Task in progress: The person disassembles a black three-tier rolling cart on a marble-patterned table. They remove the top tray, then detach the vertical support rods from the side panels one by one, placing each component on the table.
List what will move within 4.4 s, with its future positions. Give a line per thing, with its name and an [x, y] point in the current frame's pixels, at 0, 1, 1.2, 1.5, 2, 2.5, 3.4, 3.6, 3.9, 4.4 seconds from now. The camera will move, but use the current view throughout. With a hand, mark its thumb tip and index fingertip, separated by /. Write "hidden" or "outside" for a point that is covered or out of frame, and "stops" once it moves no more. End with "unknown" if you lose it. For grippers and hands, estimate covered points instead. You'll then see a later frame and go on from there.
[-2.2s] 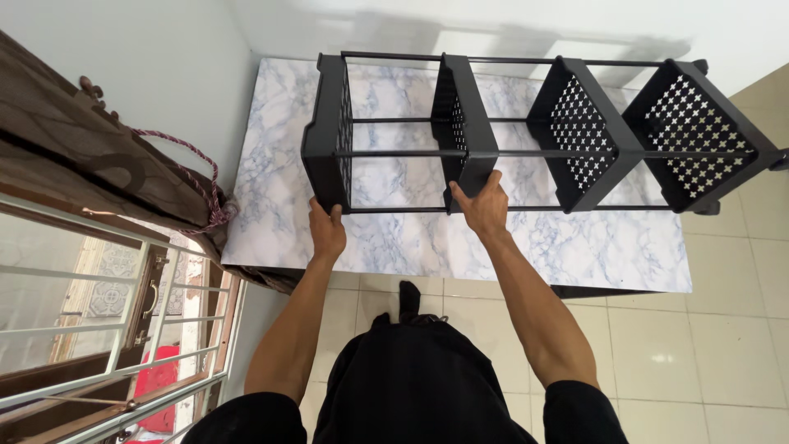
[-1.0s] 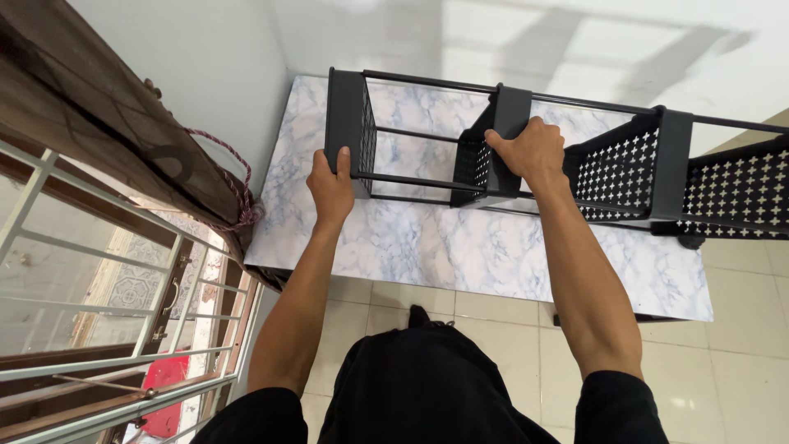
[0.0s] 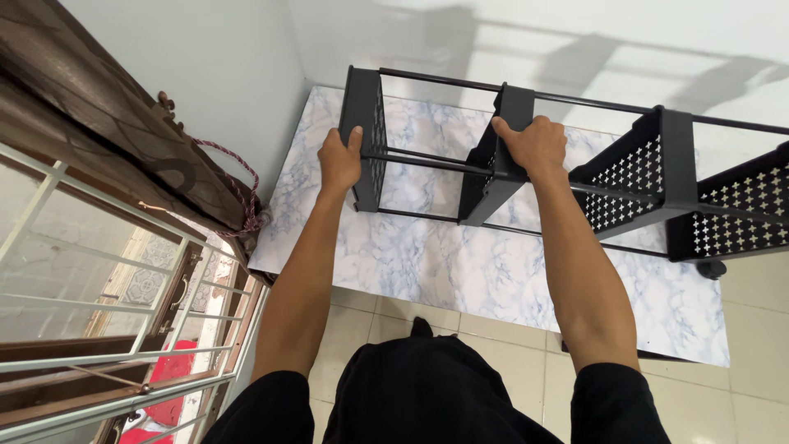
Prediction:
black perforated top tray: [365, 138] [374, 137] [373, 135] [370, 135] [366, 128] [367, 127] stops
black tiered rolling cart: [594, 173] [606, 182] [607, 184] [597, 181] [581, 177] stops
left hand: [358, 129]/[348, 141] [363, 119]/[351, 132] [361, 118]/[351, 130] [357, 119]/[349, 128] [354, 119]/[346, 129] [354, 114]/[347, 134] stops
right hand: [494, 121]/[532, 137] [499, 138]/[527, 172] [496, 140]/[538, 144] [431, 131]/[443, 119] [366, 155]/[373, 150] [366, 153]/[376, 149] stops

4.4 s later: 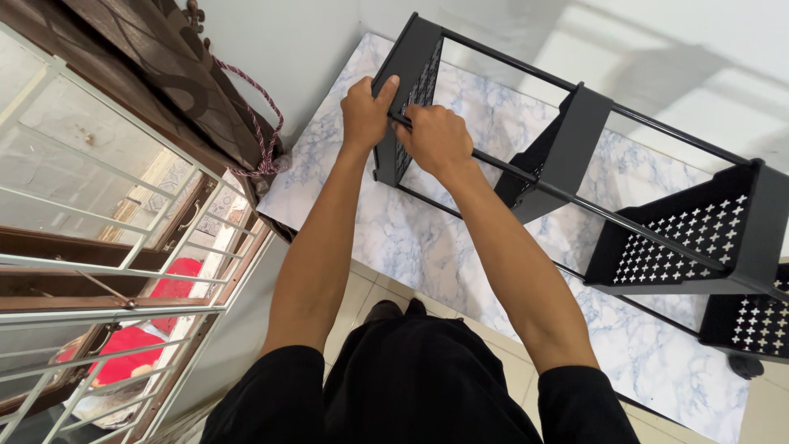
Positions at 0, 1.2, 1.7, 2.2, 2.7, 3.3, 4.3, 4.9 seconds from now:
black perforated top tray: [409, 96] [415, 96] [416, 98] [415, 94] [399, 101] [394, 128] [406, 142] [405, 143]
black tiered rolling cart: [634, 212] [661, 211] [658, 214] [667, 209] [654, 213] [632, 217] [627, 209] [628, 209]
black support rod: [439, 207] [451, 201] [448, 204] [443, 210] [424, 222] [421, 237] [440, 225] [442, 225]
left hand: [395, 78]/[380, 101] [392, 124]/[387, 110] [393, 148]/[395, 132] [393, 135]/[394, 131] [381, 115]/[380, 127] [376, 129]/[384, 123] [398, 125]/[394, 110] [401, 124]/[399, 111]
right hand: [397, 128]/[411, 128] [502, 217]/[540, 216] [510, 201]/[555, 198] [519, 190]/[563, 189] [516, 175]/[564, 178] [511, 169]/[555, 171] [523, 154]/[555, 163] [523, 157]/[556, 163]

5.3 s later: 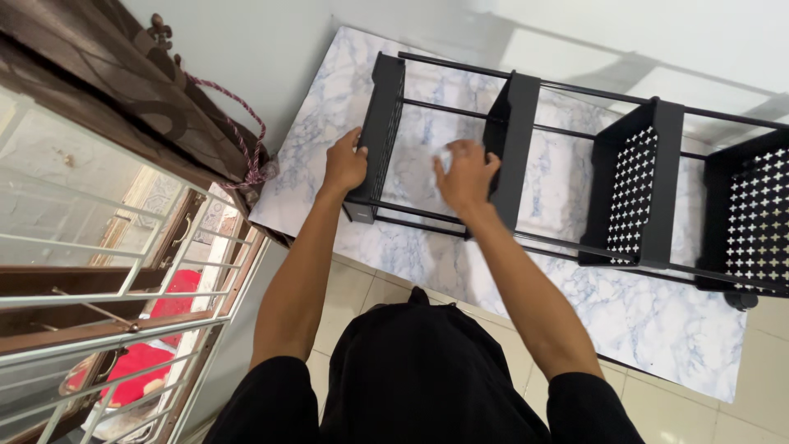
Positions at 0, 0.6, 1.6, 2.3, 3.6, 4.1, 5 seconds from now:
black perforated top tray: [377, 136] [377, 140] [373, 144] [369, 140] [340, 137] [384, 140] [451, 206]
left hand: [363, 147]/[358, 128] [354, 170]/[355, 173] [355, 176]/[355, 181] [352, 173]/[353, 179] [342, 190]/[339, 190] [386, 224]/[380, 228] [390, 239]/[387, 202]
right hand: [436, 159]/[449, 146] [370, 214]/[377, 205] [369, 218]/[384, 213] [367, 218]/[389, 213] [378, 184]/[394, 176] [415, 156]/[450, 137] [499, 228]/[500, 196]

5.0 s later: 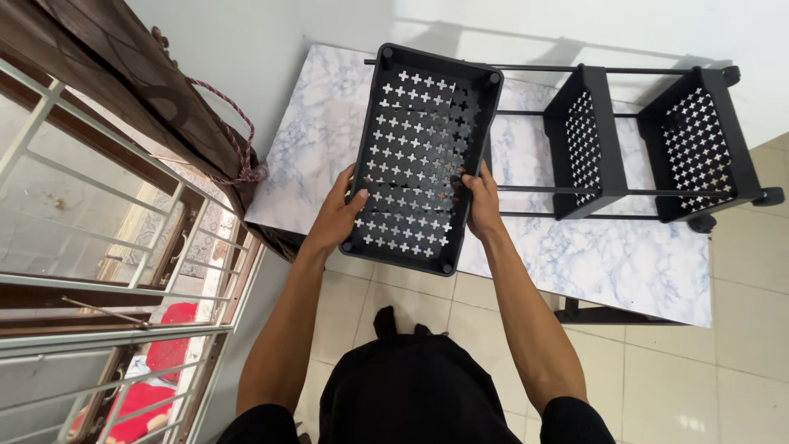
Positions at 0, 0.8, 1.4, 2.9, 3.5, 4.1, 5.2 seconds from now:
black perforated top tray: [419, 160] [425, 212] [370, 178] [281, 106] [284, 100] [281, 93] [294, 94]
left hand: [366, 190]/[361, 160] [375, 202]/[358, 174] [334, 216]/[305, 180] [232, 134]/[236, 133] [246, 133]/[247, 131] [244, 122]/[244, 122] [306, 136]/[308, 126]
right hand: [466, 178]/[464, 152] [471, 223]/[461, 201] [421, 175]/[413, 165] [324, 151]/[334, 139] [317, 138]/[327, 131] [296, 165]/[321, 137] [369, 194]/[368, 191]

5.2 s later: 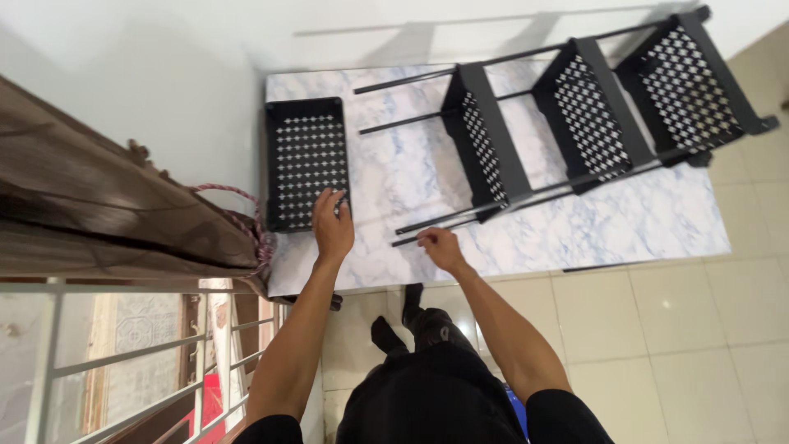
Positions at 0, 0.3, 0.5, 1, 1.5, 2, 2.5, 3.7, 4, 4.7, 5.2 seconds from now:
black tiered rolling cart: [561, 121] [561, 121] [553, 123] [547, 129] [554, 135] stops
left hand: [345, 205]/[341, 194] [434, 203]/[432, 201] [457, 209]/[455, 211] [461, 210]/[463, 206] [464, 210]/[464, 206] [470, 210]/[467, 205] [453, 225]/[454, 214] [449, 232]/[446, 221] [448, 227]/[445, 225] stops
right hand: [420, 237]/[417, 234] [521, 207]/[511, 207] [557, 177]/[548, 178] [570, 172]/[562, 174] [575, 178]/[567, 181] [562, 183]/[559, 185] [498, 216]/[483, 222] [484, 204]/[482, 206] [481, 211]/[479, 201] [473, 212]/[471, 215] [478, 221]/[475, 209]

